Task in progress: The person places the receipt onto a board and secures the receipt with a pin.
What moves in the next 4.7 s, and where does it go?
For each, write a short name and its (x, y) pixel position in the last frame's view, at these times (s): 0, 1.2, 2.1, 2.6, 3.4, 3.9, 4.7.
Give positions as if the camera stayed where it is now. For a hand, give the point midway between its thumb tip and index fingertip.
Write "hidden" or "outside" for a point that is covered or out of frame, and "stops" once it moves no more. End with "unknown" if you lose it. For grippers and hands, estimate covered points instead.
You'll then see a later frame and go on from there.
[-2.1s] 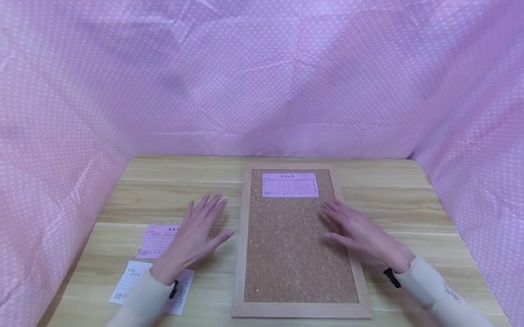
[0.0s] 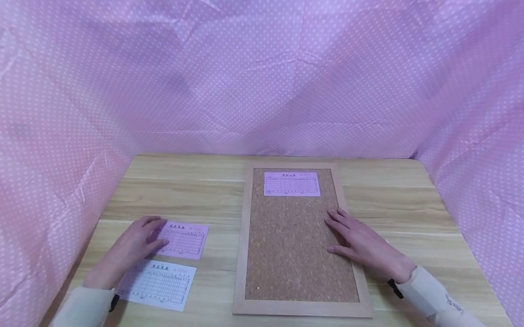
pink receipt: (177, 241) (182, 223) (222, 208) (245, 209) (278, 210) (281, 211) (293, 210)
left hand: (161, 234) (165, 216) (208, 204) (231, 202) (260, 200) (262, 200) (261, 204)
right hand: (327, 236) (327, 235) (324, 226) (318, 220) (310, 201) (318, 195) (324, 204)

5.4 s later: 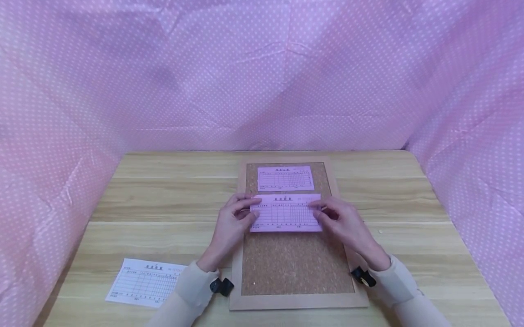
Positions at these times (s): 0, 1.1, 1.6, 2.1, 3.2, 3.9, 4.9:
right hand: (312, 212) (310, 211) (309, 207) (310, 204) (309, 207) (309, 207) (332, 204)

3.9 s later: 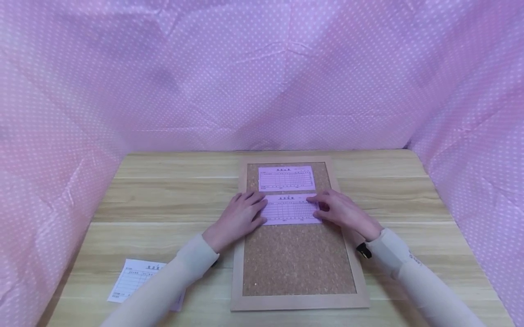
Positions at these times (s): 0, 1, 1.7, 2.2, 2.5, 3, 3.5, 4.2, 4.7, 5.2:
white push pin: (383, 232) (383, 232) (383, 232) (383, 232) (383, 232) (383, 232) (383, 232) (383, 232) (379, 224) (367, 219)
right hand: (310, 208) (334, 205) (367, 206) (384, 214) (388, 220) (385, 232) (383, 234) (385, 235) (382, 226) (370, 223)

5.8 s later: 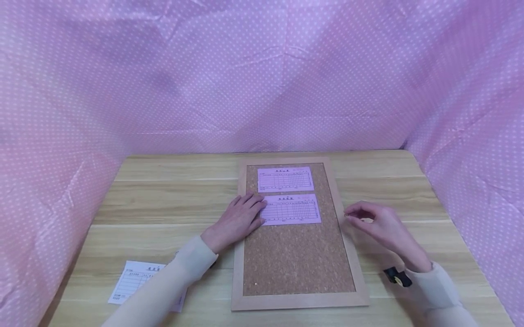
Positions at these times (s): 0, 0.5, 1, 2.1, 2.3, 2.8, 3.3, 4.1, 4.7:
white push pin: (345, 214) (333, 210) (321, 200) (298, 192) (295, 191) (291, 192) (289, 194) stops
right hand: (347, 219) (334, 212) (321, 202) (299, 194) (295, 193) (291, 193) (289, 195) stops

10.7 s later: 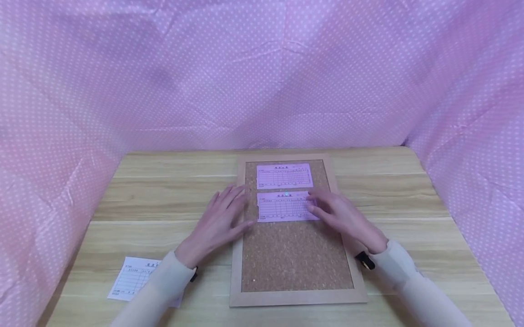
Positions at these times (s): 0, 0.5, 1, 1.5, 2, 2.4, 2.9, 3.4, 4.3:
left hand: (247, 211) (229, 221) (204, 227) (181, 235) (160, 245) (145, 253) (139, 261) (137, 266) (138, 267)
right hand: (306, 204) (309, 225) (308, 239) stops

